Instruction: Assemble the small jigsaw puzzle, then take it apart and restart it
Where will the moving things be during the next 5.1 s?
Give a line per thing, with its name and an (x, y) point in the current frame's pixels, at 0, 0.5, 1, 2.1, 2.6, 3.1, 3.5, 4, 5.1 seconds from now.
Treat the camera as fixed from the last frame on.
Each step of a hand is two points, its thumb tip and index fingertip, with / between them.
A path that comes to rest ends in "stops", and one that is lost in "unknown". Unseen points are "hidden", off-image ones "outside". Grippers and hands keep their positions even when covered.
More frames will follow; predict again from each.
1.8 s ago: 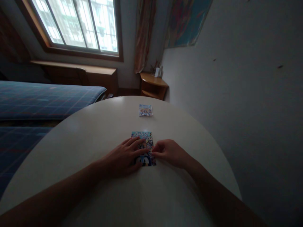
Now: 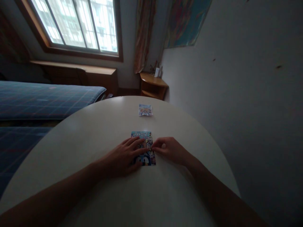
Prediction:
left hand: (139, 162)/(150, 150) (139, 163)/(150, 149) (139, 162)/(151, 149) (140, 163)/(150, 148) (140, 162)/(149, 147) (138, 158)/(145, 140) (136, 153)/(139, 137) (138, 149)/(140, 137) (135, 145)/(138, 135)
right hand: (152, 149)/(152, 149) (152, 149)/(148, 148) (151, 149)/(152, 149) (152, 149)/(150, 148) (153, 149)/(151, 149) (152, 148)/(150, 135) (149, 159)/(148, 136) (149, 150)/(148, 136) (147, 163)/(140, 160)

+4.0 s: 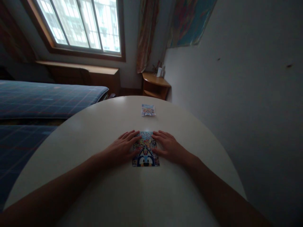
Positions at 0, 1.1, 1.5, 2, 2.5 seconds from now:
small colorful jigsaw puzzle: (146, 148) (146, 146) (155, 138) (171, 117) (170, 113)
left hand: (141, 150)/(143, 138) (138, 145)/(141, 135) (135, 144)/(139, 134) (135, 145)/(139, 135) (139, 148)/(142, 136)
right hand: (152, 150)/(151, 137) (150, 164)/(143, 160) (159, 151)/(153, 147) (172, 123)/(168, 120) (162, 131)/(164, 123)

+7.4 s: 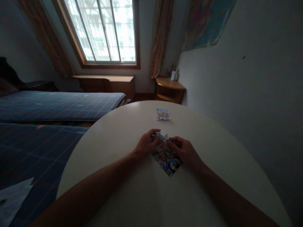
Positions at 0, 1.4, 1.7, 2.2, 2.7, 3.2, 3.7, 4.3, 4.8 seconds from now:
small colorful jigsaw puzzle: (166, 154) (161, 142) (161, 144) (162, 142) (165, 145) (167, 143) (163, 146) stops
left hand: (161, 138)/(161, 131) (160, 138)/(158, 127) (159, 137)/(158, 130) (159, 139)/(160, 133) (165, 153)/(166, 137) (160, 147)/(162, 146) (158, 135)/(157, 140) (159, 152)/(164, 138) (160, 147)/(159, 149)
right hand: (167, 142)/(166, 143) (160, 156)/(162, 137) (161, 160)/(160, 141) (166, 144)/(163, 142) (169, 138)/(166, 135) (171, 137)/(170, 130) (173, 129)/(169, 137) (161, 159)/(163, 135) (164, 148)/(164, 147)

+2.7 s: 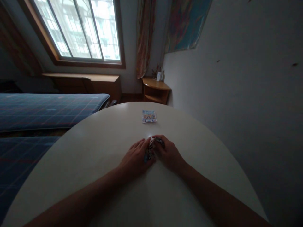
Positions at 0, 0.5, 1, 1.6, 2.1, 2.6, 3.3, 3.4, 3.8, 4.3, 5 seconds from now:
small colorful jigsaw puzzle: (151, 149) (153, 147) (149, 151) (150, 151) (149, 152) (152, 156) (141, 159) (139, 160) (143, 153) (143, 154) (150, 152)
left hand: (152, 158)/(152, 140) (146, 151)/(148, 150) (143, 139)/(142, 145) (145, 158)/(150, 141) (147, 152)/(145, 154) (146, 143)/(144, 148) (138, 137)/(139, 148) (137, 135)/(137, 148) (139, 157)/(141, 143) (129, 153)/(137, 152) (143, 152)/(145, 150)
right hand: (155, 142)/(152, 138) (157, 140)/(156, 133) (159, 132)/(155, 140) (147, 166)/(149, 139) (150, 152)/(151, 151) (155, 137)/(159, 144) (137, 179)/(136, 147) (135, 176)/(132, 152) (146, 154)/(145, 148) (150, 151)/(153, 145) (156, 140)/(155, 140)

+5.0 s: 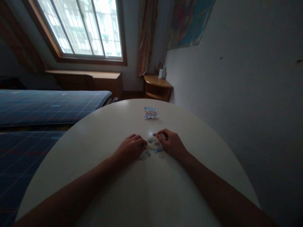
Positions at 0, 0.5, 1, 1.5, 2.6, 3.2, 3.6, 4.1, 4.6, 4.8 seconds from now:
left hand: (145, 146)/(147, 145) (146, 146)/(147, 143) (151, 156)/(153, 153) (149, 152)/(152, 149) (149, 154)/(152, 152) (150, 154)/(153, 151) (150, 155)/(154, 151) (150, 153)/(153, 150) (148, 145)/(149, 146) (142, 141)/(144, 141)
right hand: (157, 136)/(157, 135) (159, 153)/(159, 145) (158, 157)/(156, 153) (161, 154)/(158, 148) (157, 158)/(155, 154) (161, 156)/(161, 152) (158, 156)/(157, 154) (155, 147)/(155, 149) (154, 146)/(154, 148) (154, 158)/(154, 137)

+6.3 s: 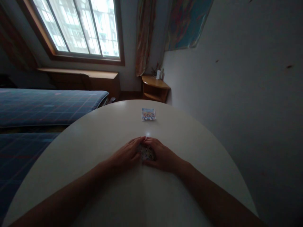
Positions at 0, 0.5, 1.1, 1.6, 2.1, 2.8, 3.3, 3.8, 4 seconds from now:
small colorful jigsaw puzzle: (147, 153) (149, 150) (148, 152) (148, 154) (143, 152) (128, 157) (146, 145) (156, 151) (155, 150)
left hand: (139, 153)/(147, 139) (144, 153)/(146, 147) (145, 150)/(140, 150) (140, 138)/(136, 143) (139, 138)/(138, 140) (123, 144)/(121, 151) (135, 145)/(138, 139) (137, 160)/(134, 137) (143, 154)/(143, 139)
right hand: (142, 166)/(141, 143) (146, 156)/(148, 145) (149, 147)/(152, 149) (152, 139)/(147, 137) (148, 152)/(144, 139) (118, 175)/(125, 145) (140, 146)/(142, 144) (153, 134)/(154, 139) (154, 131)/(152, 131)

